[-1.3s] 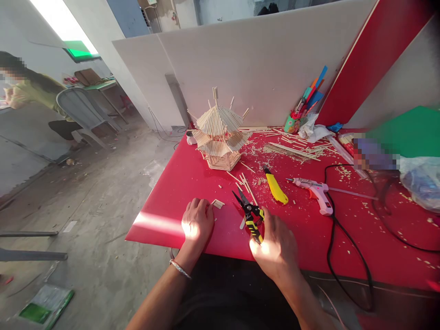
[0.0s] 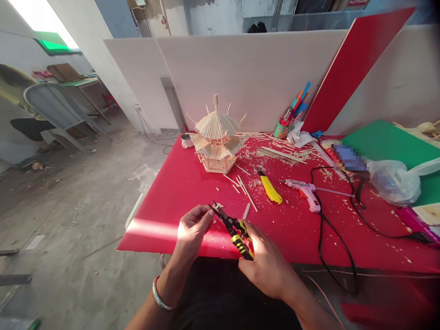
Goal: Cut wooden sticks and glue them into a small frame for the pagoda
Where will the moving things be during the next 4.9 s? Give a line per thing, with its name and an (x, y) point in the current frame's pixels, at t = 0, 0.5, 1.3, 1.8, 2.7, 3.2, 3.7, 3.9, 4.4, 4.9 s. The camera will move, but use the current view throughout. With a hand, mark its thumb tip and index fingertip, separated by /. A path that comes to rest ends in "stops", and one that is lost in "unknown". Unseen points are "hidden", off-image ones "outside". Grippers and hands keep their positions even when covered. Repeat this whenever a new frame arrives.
yellow and black snips: (236, 234) (236, 233) (235, 235) (238, 238) (242, 243) (240, 244) (241, 247) (242, 245) (246, 246) (235, 235)
long thin wooden stick: (207, 212) (208, 213) (211, 217) (213, 222) (215, 223) (216, 223) (215, 230) (217, 227) (211, 210) (190, 177)
left hand: (217, 211)/(213, 216) (216, 212)/(214, 217) (218, 219)/(221, 221) (220, 221)/(222, 229) (222, 222)/(220, 233) (225, 223)/(217, 237) (220, 234)/(219, 238) (222, 228)/(217, 237) (215, 205)/(214, 215) (213, 187)/(218, 208)
right hand: (248, 259)/(239, 221) (246, 257)/(235, 221) (247, 257)/(235, 223) (249, 263)/(238, 224) (253, 273)/(243, 229) (250, 270)/(239, 231) (255, 273)/(241, 230) (255, 275)/(240, 229) (258, 285)/(239, 260) (243, 263)/(228, 243)

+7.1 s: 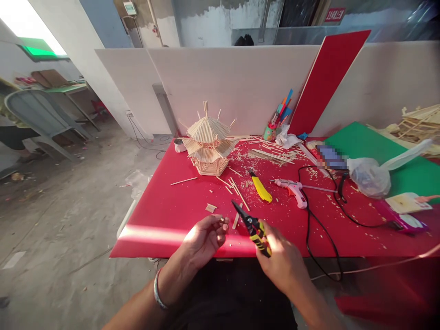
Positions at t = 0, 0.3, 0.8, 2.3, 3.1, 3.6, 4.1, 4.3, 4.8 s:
yellow and black snips: (254, 230) (271, 227) stops
pink hot glue gun: (293, 189) (293, 189) (293, 189) (293, 189) (293, 189) (294, 188) (289, 180) (259, 187) (231, 194)
tiny wooden stick piece: (216, 221) (211, 215) (203, 208) stops
right hand: (263, 244)/(260, 222) (271, 233)/(278, 215) (229, 225)/(223, 222) (232, 229)/(223, 225) (246, 216)/(241, 210) (295, 198)/(302, 193) (287, 195)/(290, 194) (260, 203)/(262, 195) (233, 203)/(238, 196)

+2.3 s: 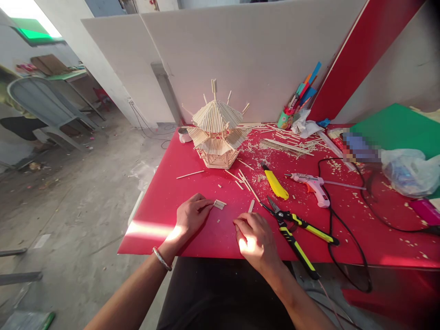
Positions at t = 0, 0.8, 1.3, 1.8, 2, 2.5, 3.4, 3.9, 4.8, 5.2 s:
pink hot glue gun: (313, 185) (313, 185) (311, 183) (310, 176) (275, 184) (241, 190) stops
right hand: (243, 228)/(233, 223) (260, 215)/(254, 209) (313, 194)/(320, 189) (307, 192)/(309, 191) (276, 203)/(278, 193) (244, 201)/(250, 192) stops

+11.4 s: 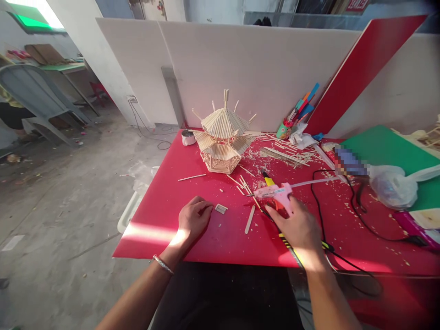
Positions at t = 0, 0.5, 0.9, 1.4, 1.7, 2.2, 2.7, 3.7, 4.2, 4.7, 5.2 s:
yellow and black snips: (286, 242) (286, 242) (286, 242) (286, 242) (286, 242) (286, 242) (286, 242) (286, 242) (286, 242) (288, 254) (273, 255)
pink hot glue gun: (276, 193) (319, 202) (328, 203) stops
short wooden stick: (240, 191) (240, 191) (240, 191) (240, 191) (239, 190) (225, 220) (218, 216) (226, 214) (234, 222) (244, 231) (241, 234)
left hand: (210, 205)/(214, 208) (209, 204)/(213, 207) (210, 200)/(213, 204) (232, 187)/(237, 191) (233, 188)/(234, 191) (221, 224)/(223, 228) (213, 221)/(217, 221) (222, 219)/(223, 228) (230, 224)/(229, 226) (246, 233)/(243, 234) (244, 236)/(244, 247)
right hand: (270, 206)/(285, 196) (323, 216)/(323, 212) (333, 212)/(334, 213) (305, 218)/(306, 209) (286, 248)/(295, 222) (248, 231)/(241, 227) (224, 233)/(222, 236) (230, 224)/(226, 218) (292, 250)/(304, 225) (303, 284)/(284, 244) (288, 280)/(275, 240)

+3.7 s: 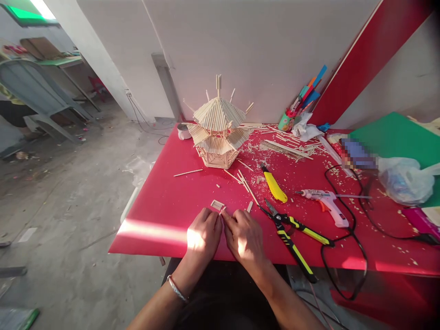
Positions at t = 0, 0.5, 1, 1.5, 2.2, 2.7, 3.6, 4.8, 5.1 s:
yellow and black snips: (289, 230) (289, 230) (283, 253) (269, 254) (268, 263) (274, 270) (264, 254) (295, 232) (295, 232)
short wooden stick: (221, 211) (228, 219) (237, 229) (234, 233) (238, 241) (244, 246) (234, 233) (221, 211) (221, 211)
left hand: (218, 216)/(219, 225) (224, 222)/(223, 224) (240, 232)/(237, 232) (237, 234)/(238, 245) (242, 243)/(231, 259) (251, 248)/(239, 260) (234, 234)/(234, 242) (219, 216)/(215, 228) (219, 215)/(216, 224)
right hand: (226, 221)/(222, 214) (290, 247)/(304, 222) (298, 283)/(280, 242) (283, 278)/(271, 238) (285, 296)/(267, 256) (288, 299)/(273, 278) (279, 284)/(259, 242) (232, 225)/(221, 212) (229, 224)/(222, 213)

